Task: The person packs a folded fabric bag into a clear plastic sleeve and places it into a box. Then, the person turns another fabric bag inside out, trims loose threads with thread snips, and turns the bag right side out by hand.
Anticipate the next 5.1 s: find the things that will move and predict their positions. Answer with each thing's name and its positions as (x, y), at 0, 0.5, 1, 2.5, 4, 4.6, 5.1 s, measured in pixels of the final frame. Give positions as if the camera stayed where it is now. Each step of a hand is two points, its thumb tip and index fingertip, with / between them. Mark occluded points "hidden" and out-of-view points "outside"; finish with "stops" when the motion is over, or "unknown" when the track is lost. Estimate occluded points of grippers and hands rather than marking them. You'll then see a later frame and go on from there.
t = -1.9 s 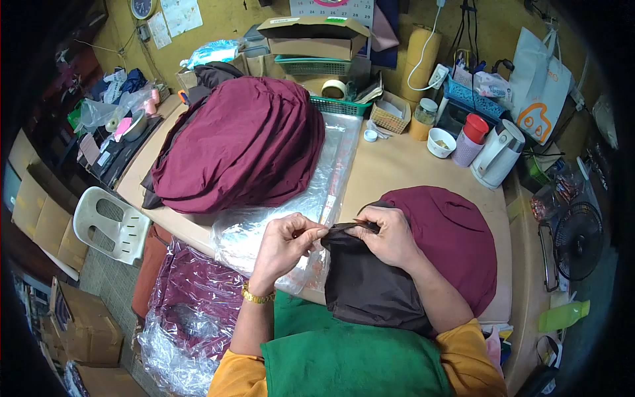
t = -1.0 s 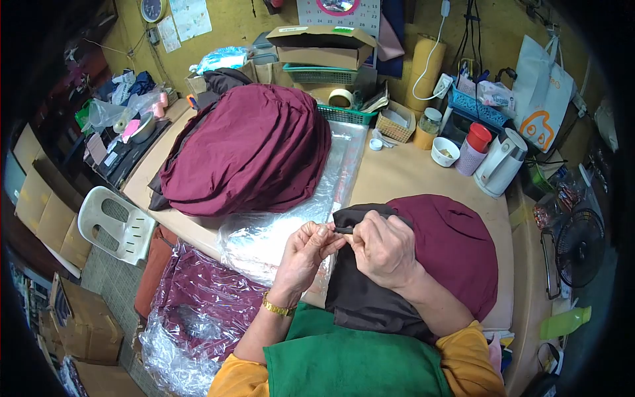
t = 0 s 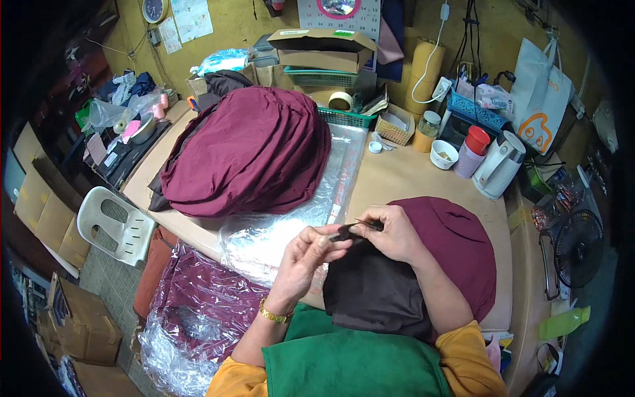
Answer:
maroon fabric bag with dark lining: (409, 270) (422, 259) (419, 258) (404, 252) (423, 226) stops
black thread snips: (371, 225) (350, 225) (364, 232) hidden (386, 244) (381, 254) (366, 263)
left hand: (326, 237)/(329, 244) (319, 228)/(320, 236) (326, 236)/(326, 244) (336, 249)/(332, 234) (337, 281)/(339, 278) (341, 257)/(346, 259) (335, 258)/(340, 263)
right hand: (350, 234)/(353, 220) (355, 235)/(355, 220) (351, 228)/(351, 217) (396, 169)/(395, 165) (369, 240)/(377, 240) (366, 251)/(372, 250) (365, 269)/(370, 258)

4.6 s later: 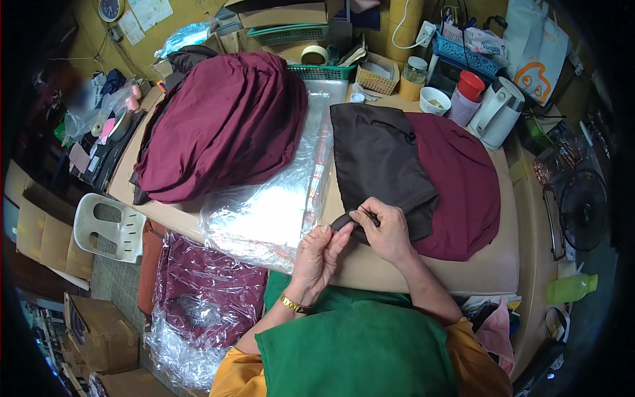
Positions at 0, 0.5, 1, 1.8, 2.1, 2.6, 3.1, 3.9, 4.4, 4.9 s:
black thread snips: (371, 217) (352, 232) (353, 220) (343, 234) (376, 229) (373, 230) (358, 249) (382, 236) (373, 240) (370, 241)
left hand: (326, 226)/(332, 227) (319, 228)/(324, 232) (325, 232)/(329, 233) (316, 225)/(337, 222) (316, 226)/(330, 226) (269, 243)/(276, 247) (331, 226)/(326, 235) (342, 235)/(340, 216) (314, 218)/(318, 229) (330, 228)/(334, 227)
right hand: (353, 216)/(361, 214) (352, 239)/(355, 226) (362, 229)/(367, 224) (360, 233)/(359, 239) (349, 231)/(360, 213) (351, 236)/(360, 233) (347, 244)/(357, 232) (362, 226)/(366, 235) (356, 234)/(359, 238) (352, 236)/(356, 239)

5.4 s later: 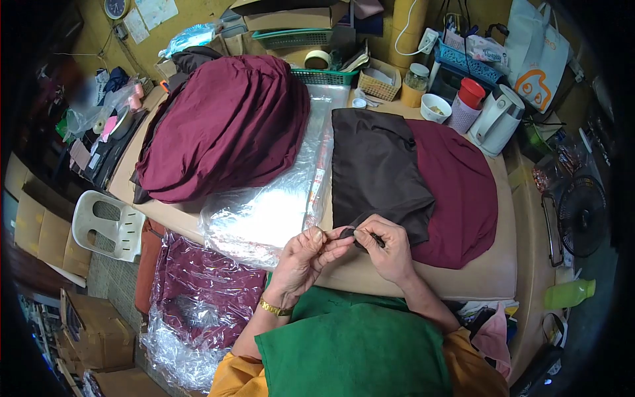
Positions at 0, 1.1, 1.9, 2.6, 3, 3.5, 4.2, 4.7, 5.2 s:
maroon fabric bag with dark lining: (414, 187) (403, 190) (402, 192) (405, 187) (388, 194) (391, 190) (415, 190) (416, 194) (412, 196)
black thread snips: (377, 239) (343, 267) (344, 240) (365, 224) (361, 229) (384, 220) (380, 236) (375, 228) (361, 235)
left hand: (317, 227)/(333, 235) (296, 243)/(313, 246) (303, 242)/(318, 248) (322, 224)/(327, 222) (338, 226)/(343, 223) (327, 231)/(333, 206) (343, 240)/(343, 235) (345, 247)/(347, 244) (328, 237)/(333, 235)
right hand: (357, 232)/(360, 237) (343, 264)/(338, 253) (328, 242)/(342, 232) (340, 223)/(351, 227) (341, 230)/(346, 217) (362, 219)/(363, 221) (355, 234)/(361, 221) (348, 233)/(351, 241) (348, 242)/(351, 226)

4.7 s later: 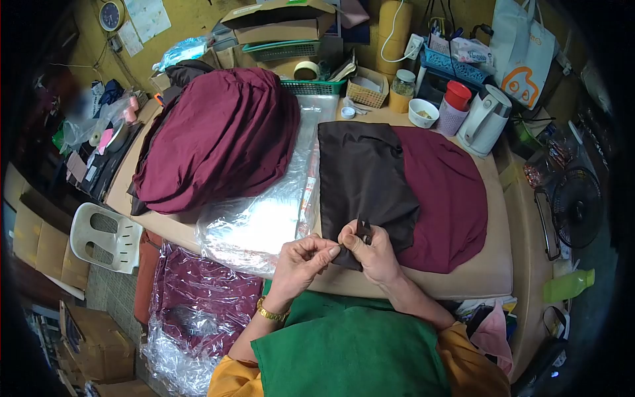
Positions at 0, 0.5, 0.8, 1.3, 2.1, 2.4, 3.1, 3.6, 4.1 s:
maroon fabric bag with dark lining: (402, 197) (397, 198) (397, 198) (379, 217) (358, 220) (358, 220) (356, 223) (349, 217) (355, 221)
black thread snips: (364, 231) (350, 238) (347, 242) (397, 228) (402, 176) (427, 163) (369, 214) (340, 229) (372, 208)
left hand: (335, 250)/(337, 247) (319, 241)/(324, 239) (316, 240)/(323, 242) (293, 261)/(283, 249) (373, 310)/(377, 295) (352, 253)/(357, 251) (334, 232)/(331, 228) (318, 216)/(319, 222) (238, 211)/(266, 216)
right hand: (338, 237)/(341, 244) (337, 245)/(340, 230) (331, 247)/(336, 238) (379, 229)/(385, 217) (396, 182)/(398, 162) (418, 165)/(421, 148) (354, 210)/(362, 201) (334, 232)/(342, 221) (356, 210)/(361, 202)

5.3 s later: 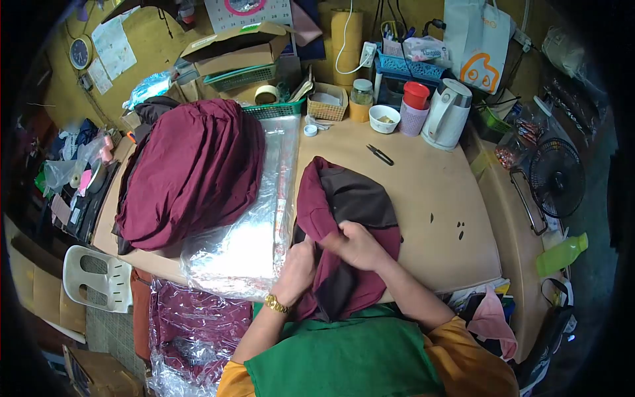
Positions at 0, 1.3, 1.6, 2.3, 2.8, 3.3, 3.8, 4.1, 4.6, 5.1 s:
maroon fabric bag with dark lining: (347, 233) (315, 239) (313, 241) (301, 212) (309, 190) (301, 195) (346, 205) (322, 210) (323, 195) (373, 238)
left hand: (320, 254)/(317, 240) (325, 251)/(312, 243) (319, 238)/(313, 231) (260, 199)/(262, 195) (353, 270)/(352, 267) (368, 255)/(368, 257) (274, 252)/(276, 211) (272, 258)/(272, 238) (357, 296)/(339, 247) (290, 253)/(287, 200)
right hand: (332, 224)/(324, 234) (384, 252)/(385, 226) (385, 260)/(386, 242) (320, 234)/(309, 221) (317, 233)/(309, 219) (311, 224)/(302, 205) (341, 234)/(328, 210) (368, 256)/(353, 231) (306, 210)/(304, 185) (361, 233)/(351, 210)

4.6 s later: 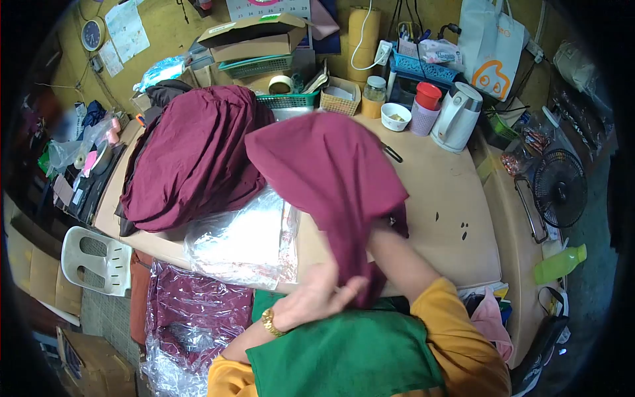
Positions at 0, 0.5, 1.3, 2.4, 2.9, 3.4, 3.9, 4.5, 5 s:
maroon fabric bag with dark lining: (337, 184) (384, 228) (363, 247) (337, 213) (348, 196) (353, 196) (301, 187) (321, 207) (324, 214)
left hand: (365, 285)/(350, 235) (304, 237)/(301, 186) (342, 200)/(345, 207) (307, 244)/(303, 241) (374, 212)/(368, 208) (346, 184)/(351, 188) (267, 168)/(284, 167) (381, 243)/(378, 258) (389, 280)/(361, 284)
right hand: (317, 198)/(316, 174) (371, 224)/(362, 201) (376, 249)/(375, 233) (316, 250)/(312, 238) (355, 260)/(362, 256) (313, 278)/(310, 270) (378, 242)/(376, 216) (357, 164)/(358, 165) (358, 165)/(360, 169)

